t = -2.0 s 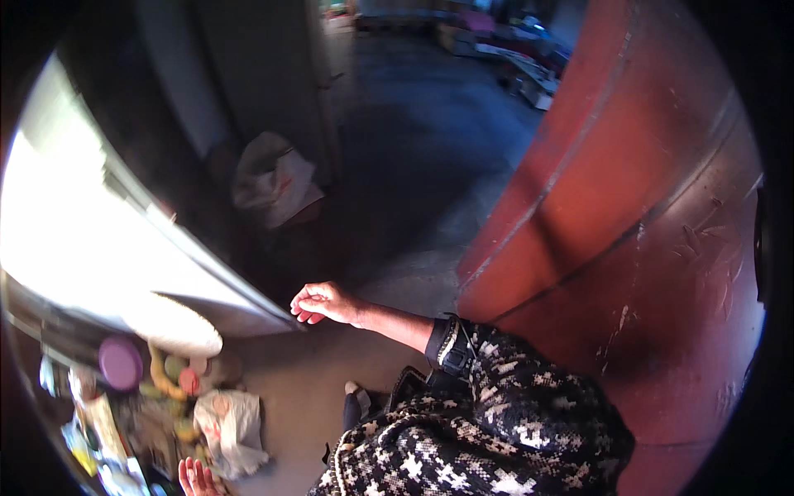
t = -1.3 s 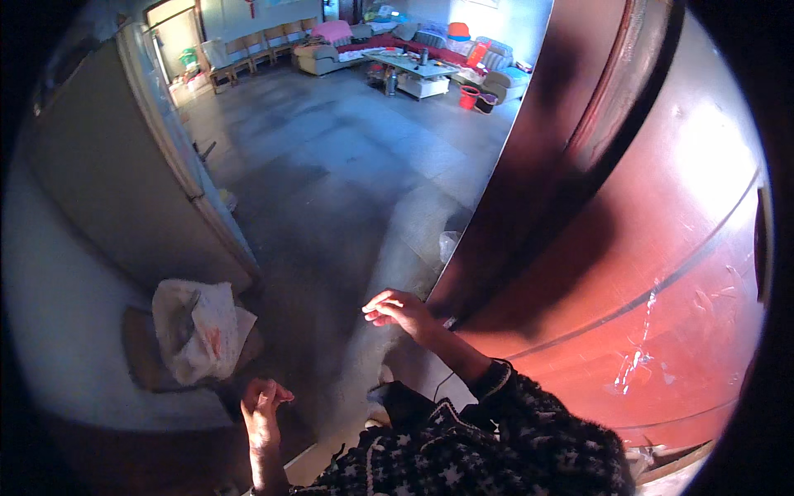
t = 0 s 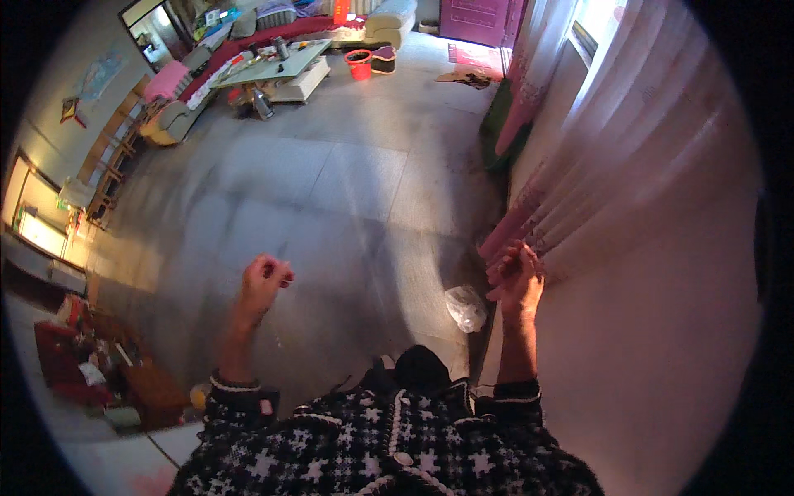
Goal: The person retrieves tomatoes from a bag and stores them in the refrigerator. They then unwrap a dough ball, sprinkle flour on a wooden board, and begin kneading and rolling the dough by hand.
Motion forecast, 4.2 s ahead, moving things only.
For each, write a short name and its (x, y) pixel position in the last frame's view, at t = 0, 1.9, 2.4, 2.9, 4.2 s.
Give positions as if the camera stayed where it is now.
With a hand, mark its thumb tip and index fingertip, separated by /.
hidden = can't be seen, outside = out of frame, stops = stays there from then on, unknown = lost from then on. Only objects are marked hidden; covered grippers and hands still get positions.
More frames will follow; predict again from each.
red tote bag with yellow print: (341, 10) (341, 10) (341, 10) (341, 10) (367, 29)
left hand: (285, 264)/(283, 270) (347, 68)/(345, 73) (366, 42)/(365, 45) (370, 35)/(369, 38) (366, 24)/(364, 25)
right hand: (525, 253)/(520, 245) (440, 23)/(438, 24) (437, 12)/(434, 13) (430, 3)/(427, 6) (376, 32)/(374, 32)

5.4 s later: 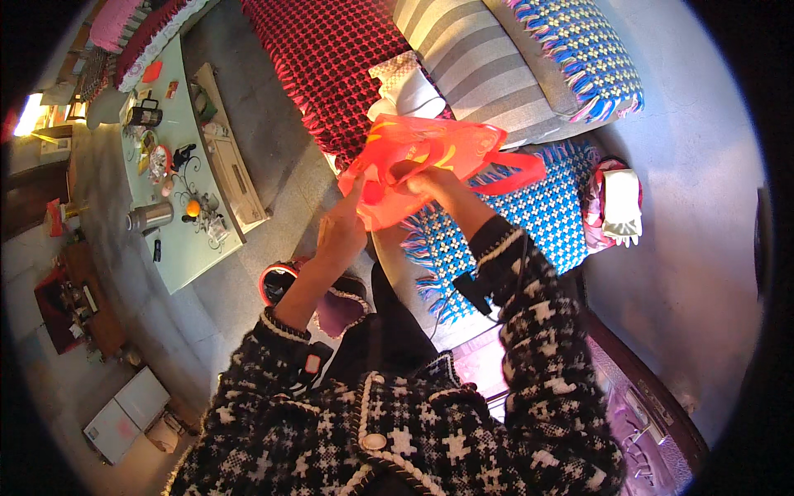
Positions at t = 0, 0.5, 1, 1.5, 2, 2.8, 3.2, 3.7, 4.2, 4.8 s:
red tote bag with yellow print: (416, 167) (403, 224) (397, 217) (411, 203) (428, 181) (430, 182) (437, 188) (450, 194) (441, 198) (442, 187)
large red tomato: hidden hidden hidden hidden (441, 157) (353, 217) (302, 236) (279, 273) stops
large red tomato: hidden hidden hidden hidden hidden (360, 264) (316, 281) (297, 305) stops
left hand: (353, 217)/(359, 174) (346, 244)/(337, 197) (344, 240)/(345, 211) (351, 213)/(362, 189) (379, 195)/(380, 183) (329, 235)/(368, 216) (264, 249)/(327, 243) (249, 281)/(295, 256) (250, 281)/(295, 256) (256, 281)/(293, 257)
right hand: (400, 184)/(394, 174) (393, 198)/(389, 187) (389, 206)/(387, 195) (394, 198)/(395, 184) (444, 158)/(439, 151) (377, 235)/(377, 215) (427, 192)/(427, 187) (435, 192)/(437, 188) (437, 191)/(439, 184) (414, 184)/(419, 175)

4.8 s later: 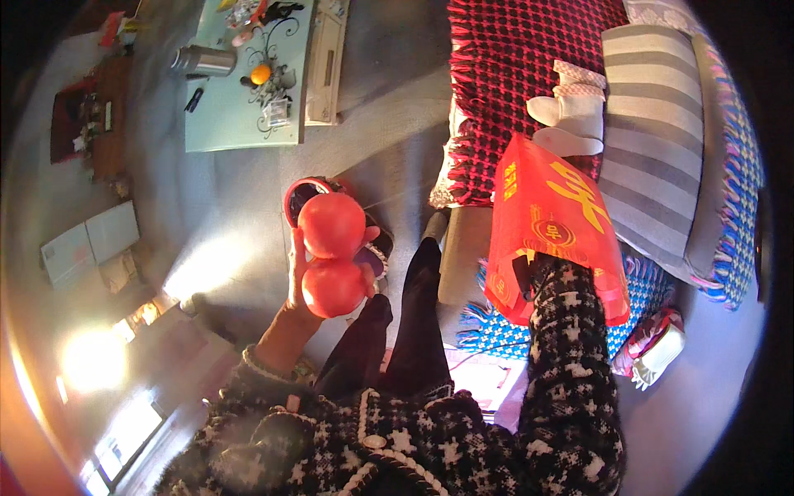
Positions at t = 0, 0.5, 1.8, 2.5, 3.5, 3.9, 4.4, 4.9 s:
red tote bag with yellow print: (552, 226) (550, 234) (210, 486) hidden hidden hidden hidden hidden
large red tomato: (331, 224) (305, 225) (184, 419) (158, 412) (122, 377) (126, 400) (136, 415) (140, 404)
large red tomato: (334, 286) (310, 284) (206, 436) (171, 423) (130, 388) (134, 412) (145, 426) (145, 408)
red tomato: hidden hidden (162, 405) (148, 412) (120, 373) (125, 399) (135, 411) (138, 394)
red tomato: hidden hidden (184, 426) (142, 412) (108, 374) (110, 394) (108, 397) (99, 360)
left hand: (287, 226)/(357, 217) (267, 232)/(327, 218) (183, 428)/(180, 409) (162, 417)/(151, 405) (126, 385)/(117, 370) (128, 404)/(120, 391) (139, 421)/(131, 407) (141, 412)/(138, 397)
right hand: (524, 198)/(532, 191) (558, 208)/(558, 197) (164, 415)/(166, 398) (153, 413)/(140, 408) (108, 372)/(111, 370) (105, 387)/(111, 389) (98, 386)/(105, 390) (92, 353)/(98, 356)

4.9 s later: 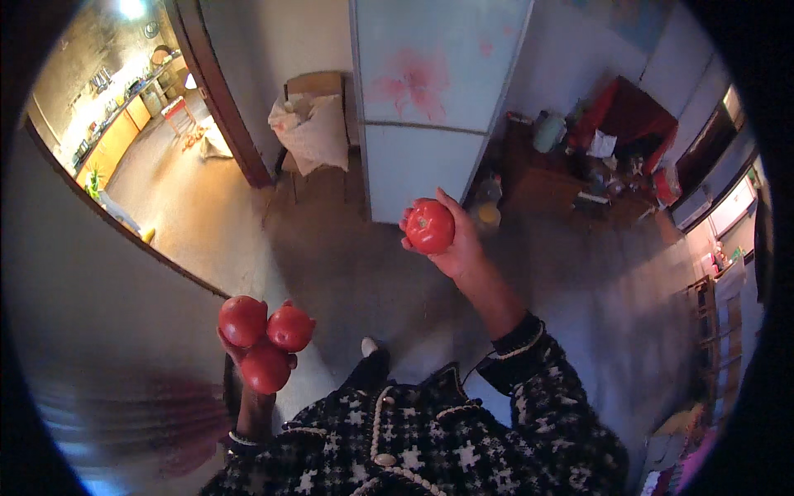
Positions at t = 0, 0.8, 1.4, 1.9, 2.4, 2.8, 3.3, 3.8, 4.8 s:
large red tomato: (243, 321) (244, 179) (242, 125) (303, 93) (352, 85) (370, 71) (375, 54) (393, 47) (401, 43)
large red tomato: (266, 368) (259, 196) (239, 141) (286, 103) (330, 99) (349, 83) (356, 62) (379, 54) (388, 50)
red tomato: (290, 329) (279, 180) (266, 132) (312, 89) (357, 75) (378, 57) (385, 40) (407, 30) outside
red tomato: (429, 227) (357, 83) (361, 84) (363, 146) (395, 144) (435, 27) outside outside outside
white upper refrigerator door with pink flower: (434, 64) (434, 64) (386, 13) (452, 19) outside stops
left hand: (220, 333)/(260, 305) (237, 171)/(258, 160) (227, 114)/(259, 113) (280, 82)/(313, 86) (332, 67)/(365, 76) (348, 51)/(383, 62) (355, 33)/(390, 49) (371, 28)/(408, 37) (379, 24)/(412, 34)
right hand: (443, 191)/(420, 203) (369, 72)/(354, 69) (379, 78)/(370, 65) (395, 138)/(379, 125) (411, 138)/(407, 141) (430, 25)/(451, 22) outside outside outside

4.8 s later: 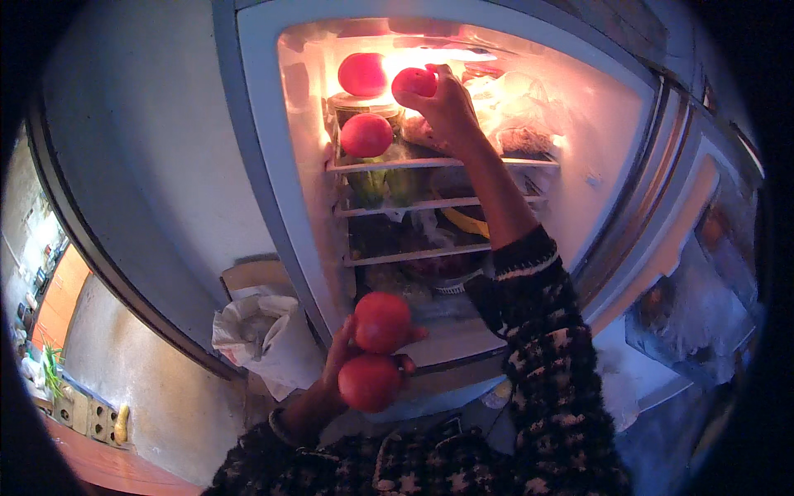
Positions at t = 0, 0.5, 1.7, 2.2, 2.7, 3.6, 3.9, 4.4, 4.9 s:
large red tomato: (382, 322) (384, 323) (395, 312) (405, 292) (414, 276) (485, 81) (471, 83) stops
large red tomato: (370, 382) (368, 379) (378, 366) (390, 358) (403, 355) (405, 341) (395, 332) (408, 294) (444, 89)
red tomato: (414, 87) (401, 79) (420, 64) stops
small red tomato: hidden hidden (481, 87) (473, 225) (451, 283) (518, 129) (504, 84) hidden hidden
left hand: (338, 312)/(400, 316) (343, 315)/(400, 317) (358, 295)/(420, 314) (369, 282)/(427, 300) (371, 267)/(434, 292) (387, 272)/(430, 288) (375, 291)/(406, 300) (376, 271)/(413, 268) (356, 277)/(400, 246)
right hand: (395, 93)/(426, 66) (404, 77)/(413, 67) (482, 59)/(468, 65) (449, 238)/(430, 209) (427, 313)/(408, 238) (480, 91)/(486, 68) (492, 47)/(486, 60) (422, 310)/(395, 246) (440, 117)/(443, 57)

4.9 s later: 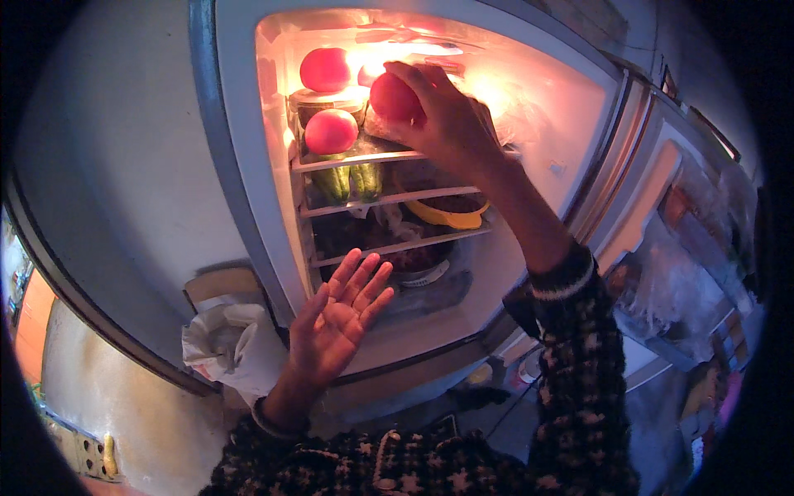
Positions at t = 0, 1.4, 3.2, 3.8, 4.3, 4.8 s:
small red tomato: hidden (341, 361) outside hidden hidden hidden
white upper refrigerator door with pink flower: (670, 260) (662, 280) (659, 489) outside hidden hidden
left hand: (323, 283)/(361, 251) (322, 331)/(346, 331) unknown
right hand: (393, 126)/(396, 70) (736, 328)/(747, 309) unknown

